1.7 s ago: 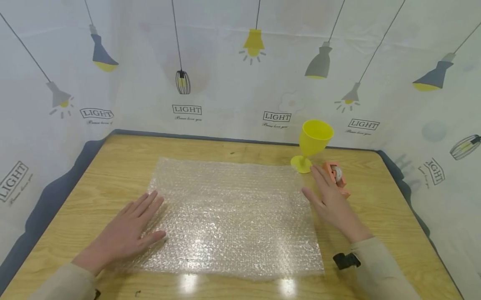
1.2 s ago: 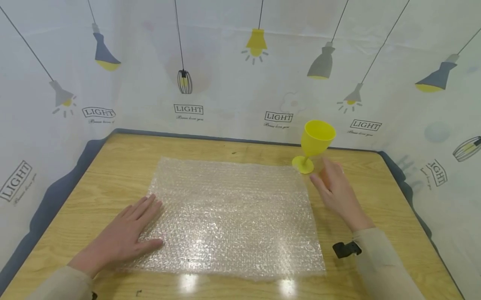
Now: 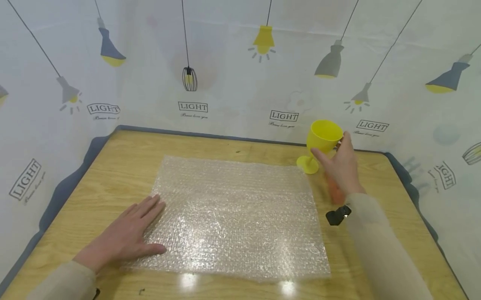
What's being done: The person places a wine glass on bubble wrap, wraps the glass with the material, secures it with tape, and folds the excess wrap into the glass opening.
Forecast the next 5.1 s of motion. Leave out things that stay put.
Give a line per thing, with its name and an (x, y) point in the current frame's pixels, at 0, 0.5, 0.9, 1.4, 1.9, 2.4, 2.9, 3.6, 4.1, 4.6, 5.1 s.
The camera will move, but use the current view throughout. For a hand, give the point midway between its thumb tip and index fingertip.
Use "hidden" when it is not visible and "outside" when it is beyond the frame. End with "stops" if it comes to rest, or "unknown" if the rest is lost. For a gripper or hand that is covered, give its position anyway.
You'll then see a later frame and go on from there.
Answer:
yellow plastic wine glass: (319, 145) (320, 145) (322, 144) (325, 141) (316, 145) (311, 152) (308, 154) (303, 157) (295, 159) (288, 163) (283, 166)
clear bubble wrap sheet: (234, 216) (234, 216) (234, 216) (234, 216) (234, 216) (234, 216) (237, 214) (242, 213) (246, 212) (249, 210) (250, 210)
right hand: (322, 140) (323, 138) (325, 137) (328, 134) (319, 139) (312, 145) (310, 147) (306, 150) (299, 153) (291, 157) (286, 160)

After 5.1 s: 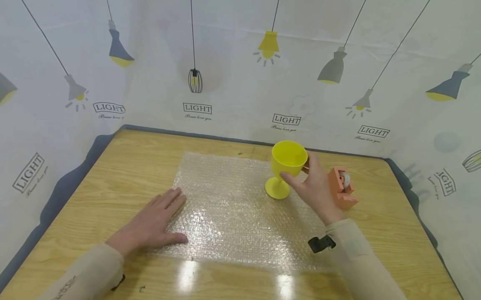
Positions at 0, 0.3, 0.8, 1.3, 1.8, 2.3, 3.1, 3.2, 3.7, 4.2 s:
yellow plastic wine glass: (286, 168) (285, 168) (280, 169) (271, 172) (262, 175) (255, 179) (244, 183) (242, 184) (235, 187) (225, 191)
left hand: (190, 213) (187, 216) (181, 222) (183, 222) (183, 220) (181, 220) (173, 218) (172, 217) (172, 205) (172, 192)
right hand: (288, 163) (288, 163) (283, 164) (274, 165) (264, 169) (258, 172) (246, 175) (245, 176) (238, 179) (229, 183)

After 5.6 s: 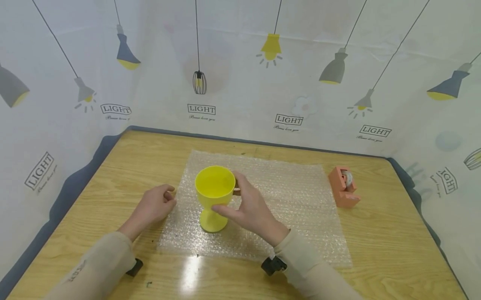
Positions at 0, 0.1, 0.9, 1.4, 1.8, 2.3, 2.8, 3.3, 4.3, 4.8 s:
yellow plastic wine glass: (215, 197) (213, 198) (207, 205) (205, 205) (204, 204) (203, 205) (199, 206) (196, 206) (195, 206) (199, 206)
left hand: (179, 193) (179, 194) (179, 192) (178, 191) (178, 190) (179, 190) (178, 190) (179, 191) (184, 190) (186, 187)
right hand: (219, 189) (218, 189) (214, 192) (213, 188) (213, 185) (211, 186) (205, 189) (203, 190) (202, 190) (208, 189)

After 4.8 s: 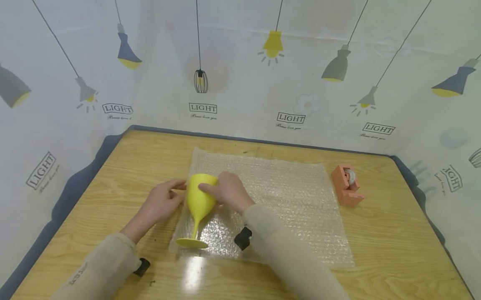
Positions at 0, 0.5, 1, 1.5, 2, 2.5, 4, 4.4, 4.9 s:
yellow plastic wine glass: (201, 205) (207, 206) (213, 206) (218, 206) (224, 207) (229, 207) (237, 206) (239, 208) (242, 208)
clear bubble wrap sheet: (260, 208) (261, 208) (263, 208) (265, 208) (267, 208) (268, 208) (270, 208) stops
left hand: (188, 186) (195, 186) (204, 186) (212, 186) (220, 186) (229, 187) (232, 184) (236, 185) (244, 185)
right hand: (210, 188) (220, 189) (228, 190) (235, 190) (238, 189) (238, 194) (248, 190) (252, 187) (254, 189)

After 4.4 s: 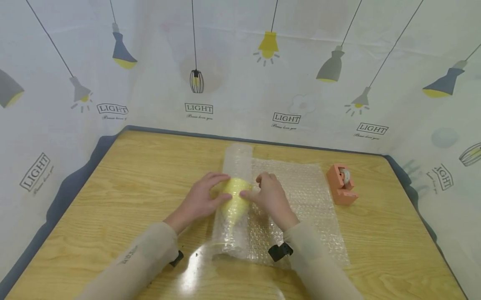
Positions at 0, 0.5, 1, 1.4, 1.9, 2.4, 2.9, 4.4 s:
yellow plastic wine glass: (235, 208) (238, 208) (245, 209) (248, 209) (252, 209) (250, 209) (238, 208) (250, 211)
left hand: (233, 185) (240, 185) (250, 186) (257, 188) (263, 189) (253, 188) (236, 187) (253, 191)
right hand: (248, 186) (250, 188) (257, 191) (259, 190) (259, 192) (258, 192) (251, 193) (267, 195)

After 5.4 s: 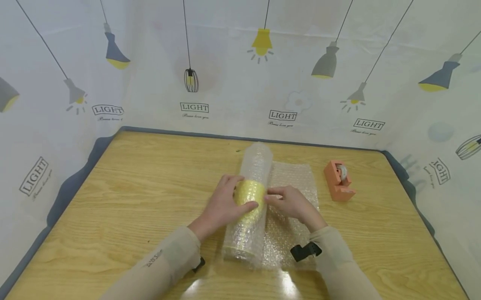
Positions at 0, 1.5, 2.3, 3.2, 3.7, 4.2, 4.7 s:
yellow plastic wine glass: (249, 209) (257, 210) (249, 211) (254, 212) (257, 213) (260, 213) (263, 213)
left hand: (251, 188) (263, 190) (246, 188) (253, 191) (259, 191) (264, 192) (268, 194)
right hand: (264, 192) (266, 194) (260, 195) (267, 195) (274, 194) stops

